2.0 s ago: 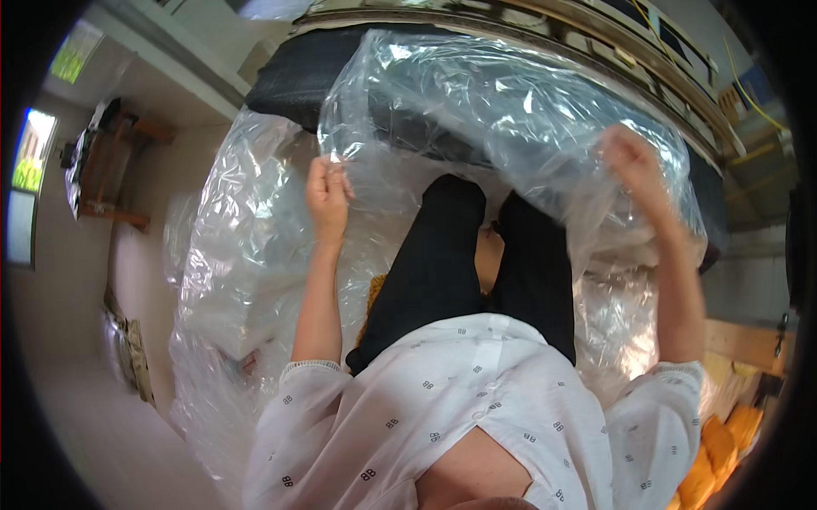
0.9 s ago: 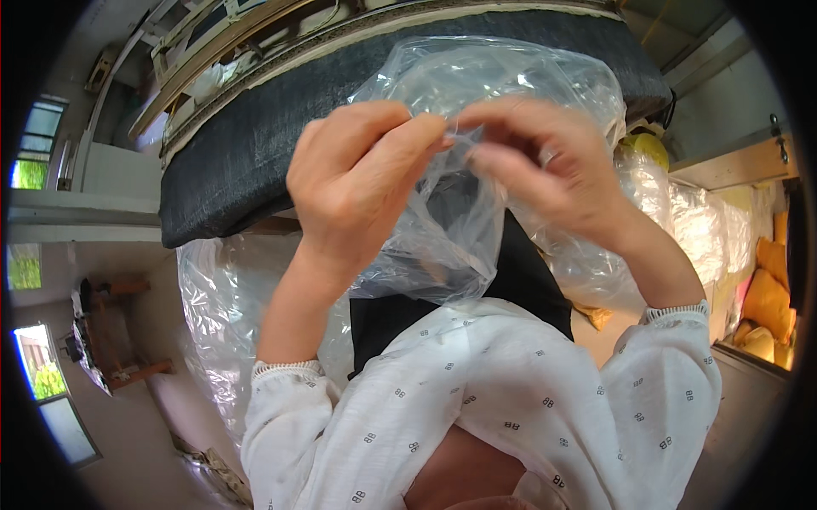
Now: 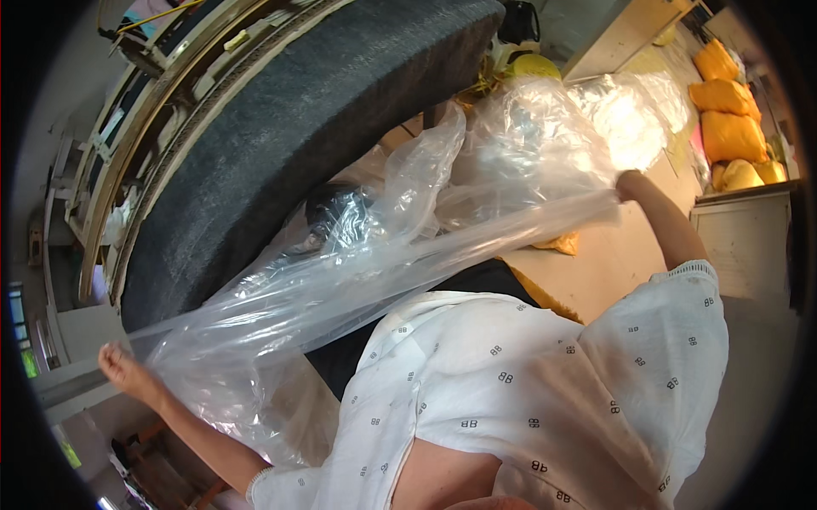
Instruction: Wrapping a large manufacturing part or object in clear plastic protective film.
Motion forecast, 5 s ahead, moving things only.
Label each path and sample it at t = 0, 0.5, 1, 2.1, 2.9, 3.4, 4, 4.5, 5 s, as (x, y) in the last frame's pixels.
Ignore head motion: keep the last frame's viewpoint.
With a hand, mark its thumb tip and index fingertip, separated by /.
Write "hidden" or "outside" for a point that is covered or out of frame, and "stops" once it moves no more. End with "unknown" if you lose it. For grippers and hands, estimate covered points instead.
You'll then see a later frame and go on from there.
large clear plastic film sheet: (357, 261) (379, 142) (355, 157) (271, 247) (226, 308) (243, 273) (286, 211) (319, 173) (317, 174)
left hand: (109, 349)/(107, 343) (139, 359)/(143, 363) (135, 365)/(133, 369) (121, 330)/(123, 327) (123, 326)/(127, 322) (124, 331)/(125, 332) (126, 332)/(126, 332) (126, 339)/(127, 340) (129, 341)/(129, 342)

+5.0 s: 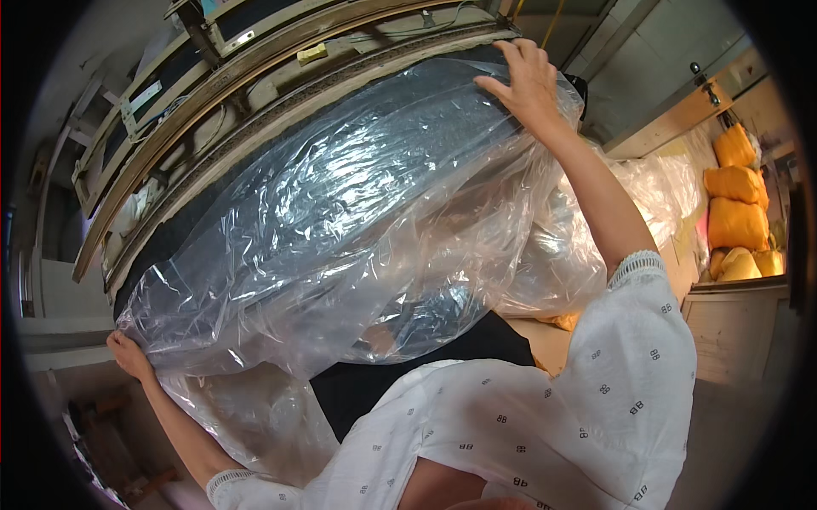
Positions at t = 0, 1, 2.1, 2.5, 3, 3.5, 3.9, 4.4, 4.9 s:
large clear plastic film sheet: (370, 229) (378, 256) (306, 240) (309, 238) (305, 234) (362, 263) (392, 299) (331, 366) (409, 254)
left hand: (116, 333)/(114, 333) (116, 429)/(113, 422) (111, 270)/(111, 270) (103, 292)/(107, 288) (96, 302)/(98, 298) (203, 200)/(186, 174) (252, 319)/(254, 318) (106, 477)/(98, 469) (136, 306)/(138, 307)
right hand: (492, 65)/(505, 47) (478, 88)/(484, 87) (492, 21)/(494, 21) (502, 15)/(512, 21) (499, 39)/(516, 40) (475, 135)/(491, 137) (495, 165)/(479, 160) (557, 238)/(555, 234) (700, 51)/(694, 41)

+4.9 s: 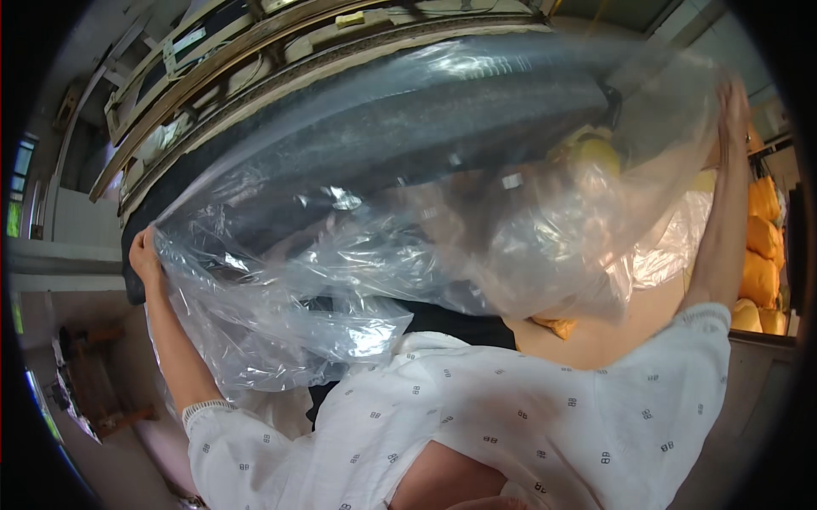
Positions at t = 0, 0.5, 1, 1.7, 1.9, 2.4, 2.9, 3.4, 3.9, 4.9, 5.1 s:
large clear plastic film sheet: (402, 204) (415, 202) (332, 234) (305, 255) (331, 227) (348, 249) (375, 223) (384, 233) (378, 218) (348, 199) (352, 187)
left hand: (147, 228)/(148, 231) (131, 269)/(137, 272) (137, 219)/(140, 221) (135, 213)/(136, 214) (135, 206)/(136, 207) (147, 198)/(147, 199) (130, 251)/(131, 255) (125, 254)/(122, 257) (123, 260)/(122, 261) (107, 260)/(110, 259) (118, 224)/(121, 223)
right hand: (734, 79)/(730, 69) (557, 63)/(559, 47) (477, 21)/(472, 15) (509, 233)/(483, 205) (490, 254)/(468, 223) (782, 175)/(782, 169) (563, 113)/(573, 87) (537, 159)/(556, 144) (552, 95)/(554, 100) (523, 10)/(527, 12) (513, 18)/(517, 20)

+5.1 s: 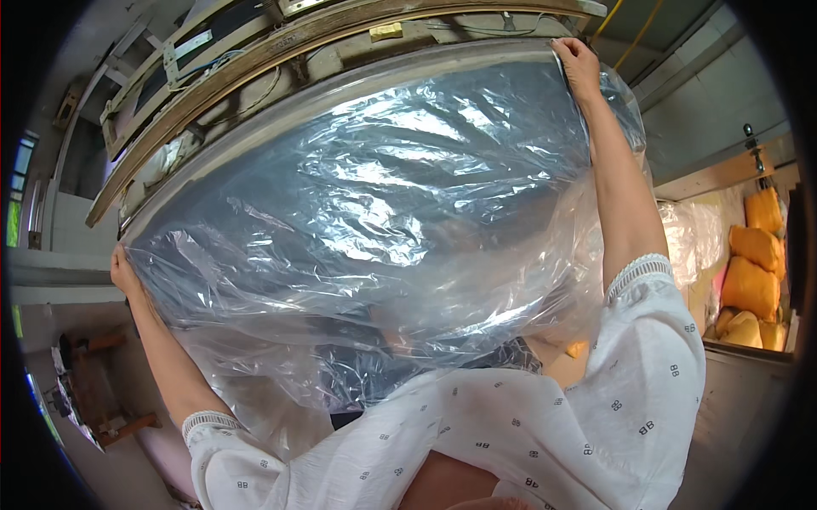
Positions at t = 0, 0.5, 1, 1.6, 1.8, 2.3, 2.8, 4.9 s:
large clear plastic film sheet: (383, 223) (375, 214) (363, 222) (298, 273) (284, 298) (280, 296) (334, 230) (407, 295)
left hand: (117, 247)/(121, 245) (116, 232)/(116, 237) (132, 230)/(131, 231) (120, 274)/(123, 264) (124, 296)/(121, 281) (117, 288)/(117, 280) (167, 175)/(167, 177) (106, 302)/(93, 300)
right hand: (555, 43)/(556, 45) (557, 41)/(572, 44) (571, 30)/(569, 37) (583, 60)/(584, 50) (461, 104)/(452, 82) (410, 79)/(410, 81) (458, 44)/(461, 47) (585, 161)/(592, 162)

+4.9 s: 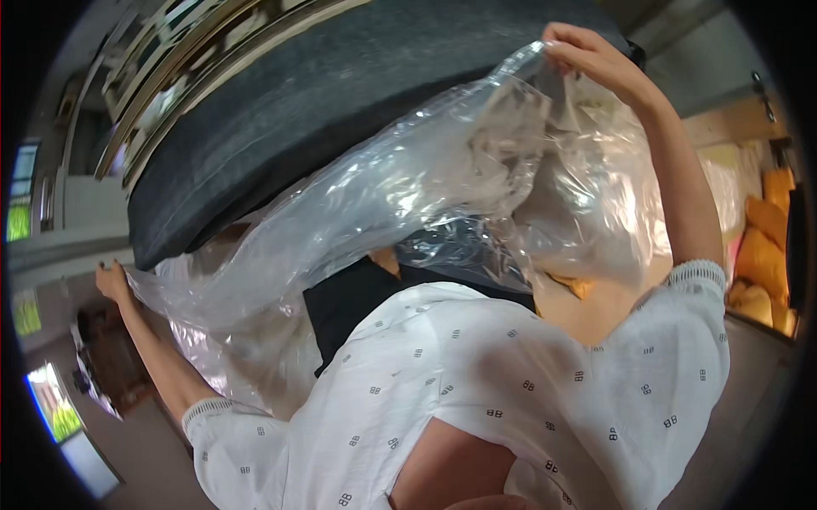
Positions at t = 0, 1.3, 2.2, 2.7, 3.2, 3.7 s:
large clear plastic film sheet: (383, 204) (436, 226) (359, 170) (356, 177) (333, 195) (343, 165)
left hand: (112, 260)/(100, 262) (105, 286)/(102, 282) (152, 191)/(151, 194) (136, 188)/(140, 190) (150, 175)/(148, 176) (138, 221)/(138, 225)
right hand: (548, 55)/(557, 57) (669, 147)/(667, 144) (612, 6)/(611, 4) (347, 300)/(314, 263) (714, 78)/(689, 37) (561, 31)/(544, 28)

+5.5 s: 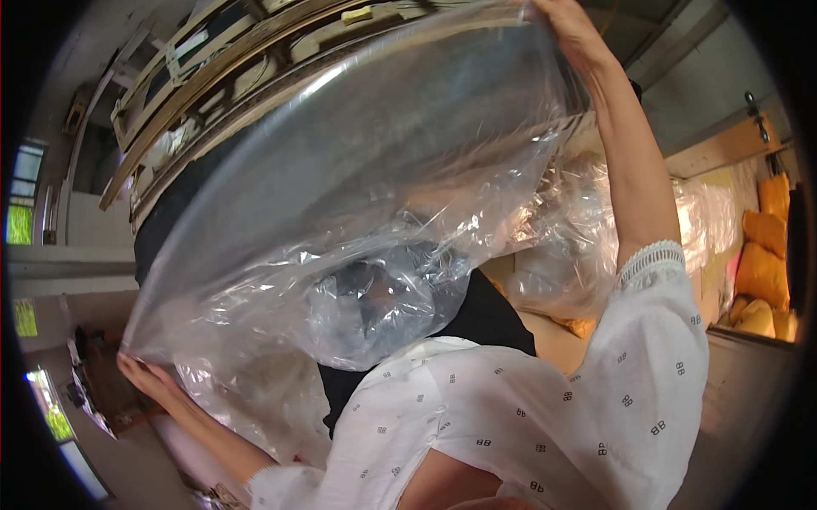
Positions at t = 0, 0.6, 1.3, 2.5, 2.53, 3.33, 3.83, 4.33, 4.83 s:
large clear plastic film sheet: (370, 198) (348, 195) (354, 178) (436, 210) (442, 209) (494, 176) (409, 212) (445, 166) (372, 197)
left hand: (122, 357)/(122, 349) (130, 207)/(132, 206) (125, 219)/(133, 219) (176, 244)/(172, 231) (213, 193)/(213, 177) (443, 81)/(440, 72) (143, 222)/(138, 221) (135, 269)/(137, 275) (136, 252)/(132, 253)
right hand: outside/(530, 2) (518, 5)/(522, 6) outside/(548, 6) (484, 128)/(474, 98) (487, 130)/(478, 100) (525, 56)/(529, 54) (649, 202)/(651, 194) (592, 37)/(597, 31) (609, 43)/(603, 38)

